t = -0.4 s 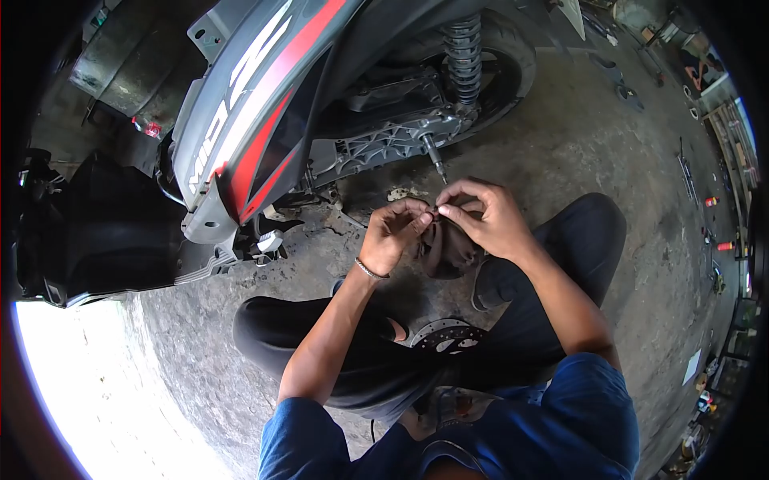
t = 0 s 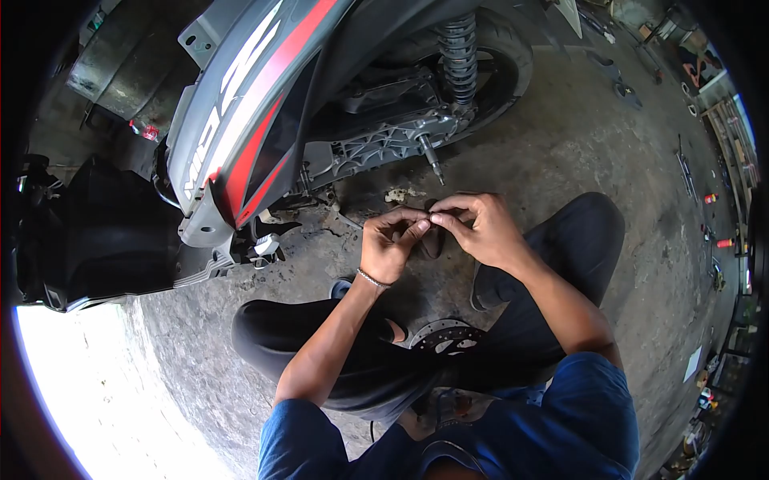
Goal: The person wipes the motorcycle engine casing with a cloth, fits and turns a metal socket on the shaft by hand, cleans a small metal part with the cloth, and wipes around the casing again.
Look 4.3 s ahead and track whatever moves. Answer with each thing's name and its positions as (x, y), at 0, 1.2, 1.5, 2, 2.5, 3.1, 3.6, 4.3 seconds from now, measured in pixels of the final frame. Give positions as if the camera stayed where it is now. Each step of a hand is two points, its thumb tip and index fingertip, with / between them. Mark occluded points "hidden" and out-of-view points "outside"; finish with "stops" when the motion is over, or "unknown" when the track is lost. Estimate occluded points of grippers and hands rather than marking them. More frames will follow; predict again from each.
small metal part: (429, 216) (432, 216) (430, 211) (385, 210) (381, 207) (382, 208) (379, 209) (379, 216)
left hand: (424, 225)/(426, 223) (426, 221)/(431, 221) (424, 231)/(430, 229) (383, 217)/(387, 214) (378, 211)/(382, 208) (377, 212)/(380, 211) (374, 213)/(377, 211) (393, 230)/(396, 222)
right hand: (446, 221)/(440, 213) (442, 216)/(437, 213) (454, 189)/(452, 189) (509, 160)/(504, 146) outside outside unknown

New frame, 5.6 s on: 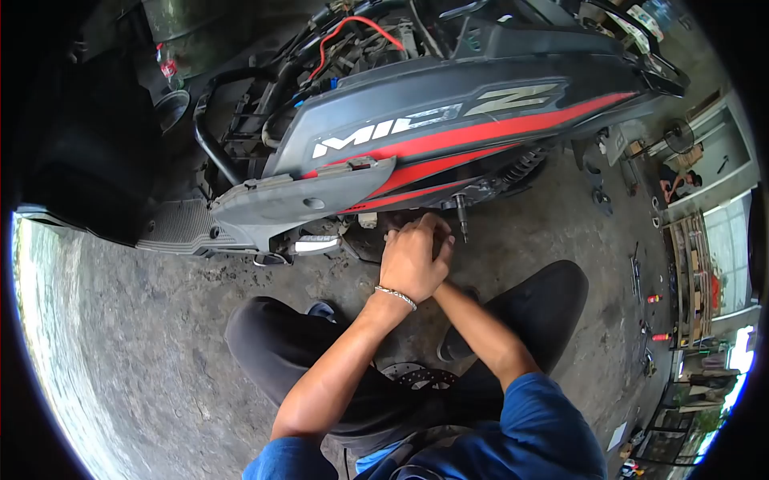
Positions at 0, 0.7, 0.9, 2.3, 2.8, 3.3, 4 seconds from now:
brown cloth rag: hidden hidden hidden (399, 250) (364, 237) (393, 283) (449, 300)
left hand: (440, 240)/(439, 232) (427, 260)/(421, 250) (427, 263)/(418, 251) (413, 304)/(391, 303) (416, 312)/(394, 310) (389, 293)/(370, 280) (418, 317)/(409, 294)
right hand: (439, 236)/(430, 228) (409, 216)/(414, 208) (431, 263)/(434, 256) (409, 229)/(419, 200) (386, 236)/(399, 210) (402, 268)/(379, 247) (498, 290)/(497, 287)

